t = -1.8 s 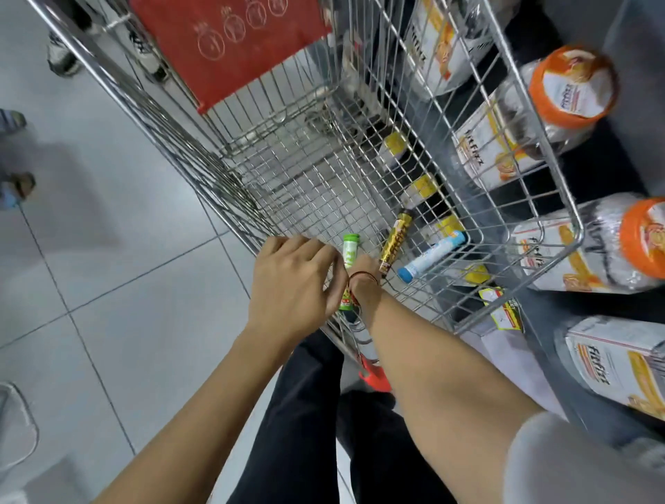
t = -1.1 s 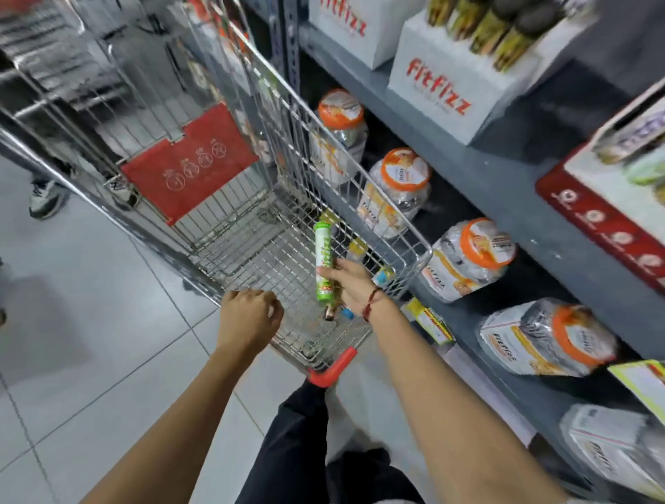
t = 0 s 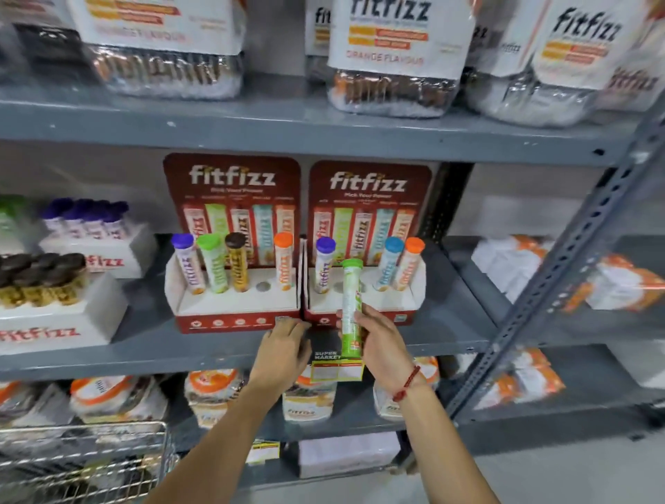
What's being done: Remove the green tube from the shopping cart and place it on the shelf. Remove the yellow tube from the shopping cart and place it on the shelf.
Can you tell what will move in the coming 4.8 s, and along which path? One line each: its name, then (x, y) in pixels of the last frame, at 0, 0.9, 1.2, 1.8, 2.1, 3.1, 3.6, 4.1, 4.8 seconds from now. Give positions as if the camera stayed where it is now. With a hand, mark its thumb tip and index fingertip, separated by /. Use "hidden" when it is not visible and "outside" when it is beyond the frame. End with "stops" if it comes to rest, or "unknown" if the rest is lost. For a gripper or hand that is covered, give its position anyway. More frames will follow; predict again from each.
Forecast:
green tube: (351, 309) (366, 271) (353, 260) (346, 263) (345, 263) hidden hidden hidden (346, 267)
yellow-gold tube with dark cap: outside outside outside outside outside outside outside outside (129, 449)
left hand: (306, 340)/(307, 330) (306, 356)/(306, 336) (308, 355)/(307, 335) (309, 351)/(306, 335) (310, 350)/(306, 333) outside outside outside outside
right hand: (350, 315)/(342, 303) (346, 283)/(363, 265) (341, 271)/(356, 255) (331, 284)/(345, 272) (335, 284)/(345, 272) (92, 481)/(91, 480) outside outside (123, 466)/(107, 469)

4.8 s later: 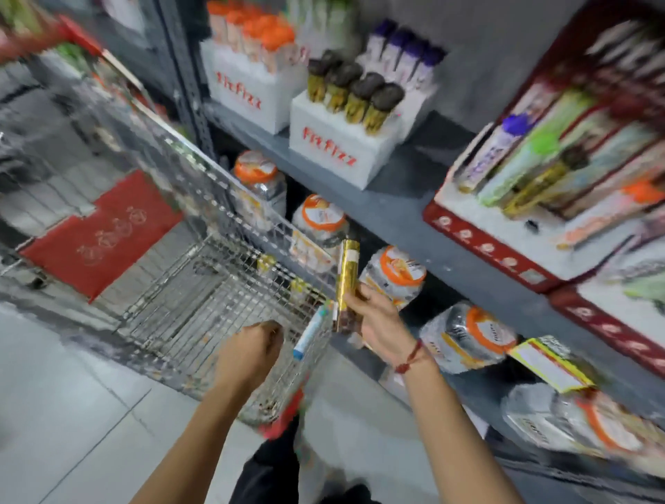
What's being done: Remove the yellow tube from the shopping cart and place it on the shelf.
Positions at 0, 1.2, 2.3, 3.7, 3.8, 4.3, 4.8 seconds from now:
yellow-gold tube with dark cap: (346, 286) outside outside outside outside outside outside
left hand: (280, 329)/(276, 340) (492, 310)/(507, 289) (540, 340)/(555, 321) (536, 339)/(563, 320) (536, 338)/(562, 319) (545, 340)/(570, 319) (542, 337)/(562, 319)
right hand: (343, 297)/(336, 291) (632, 338)/(640, 317) outside outside outside outside outside

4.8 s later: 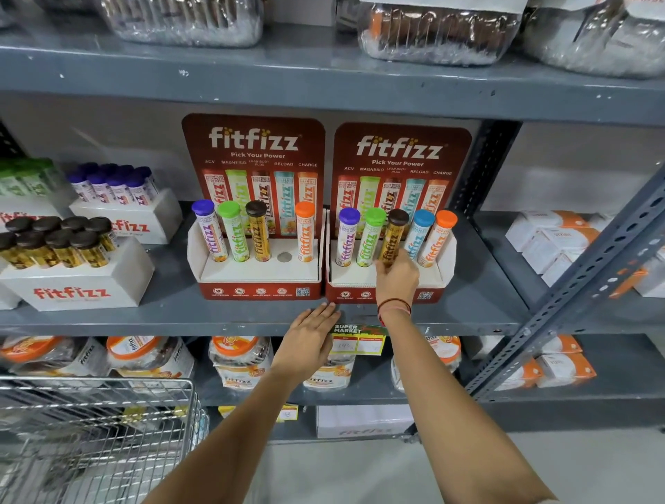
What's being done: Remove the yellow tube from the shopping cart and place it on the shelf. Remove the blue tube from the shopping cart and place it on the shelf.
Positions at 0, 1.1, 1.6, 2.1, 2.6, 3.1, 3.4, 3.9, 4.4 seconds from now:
blue and white tube: hidden (171, 455) (192, 450) (196, 443) (189, 442) (144, 448) (126, 420) (250, 323) (353, 266)
left hand: (331, 330)/(338, 308) outside outside outside outside outside outside (211, 377)/(213, 381) (291, 323)/(290, 317)
right hand: (378, 260)/(390, 256) (127, 495)/(143, 476) (180, 486)/(180, 463) (185, 478)/(189, 465) (177, 478)/(177, 470) (141, 442)/(147, 424) (136, 387)/(136, 386) (252, 283)/(245, 282) (359, 227)/(355, 221)

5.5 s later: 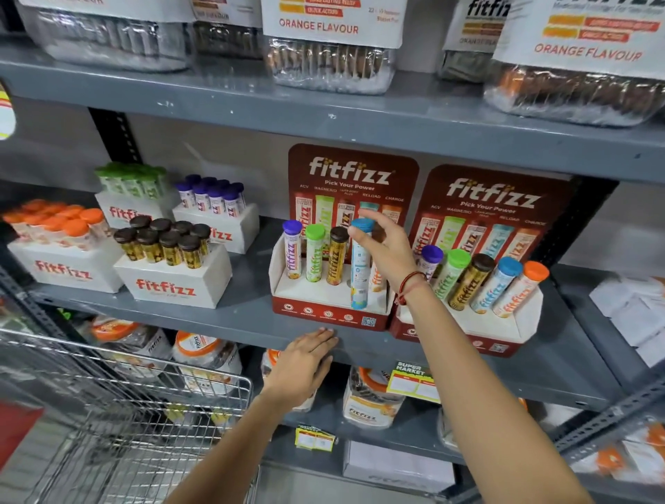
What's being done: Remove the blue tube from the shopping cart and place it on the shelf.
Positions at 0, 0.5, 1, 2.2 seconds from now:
right hand: (349, 226)/(356, 209) (358, 235)/(359, 218) (365, 233)/(356, 216) (364, 245)/(355, 221)

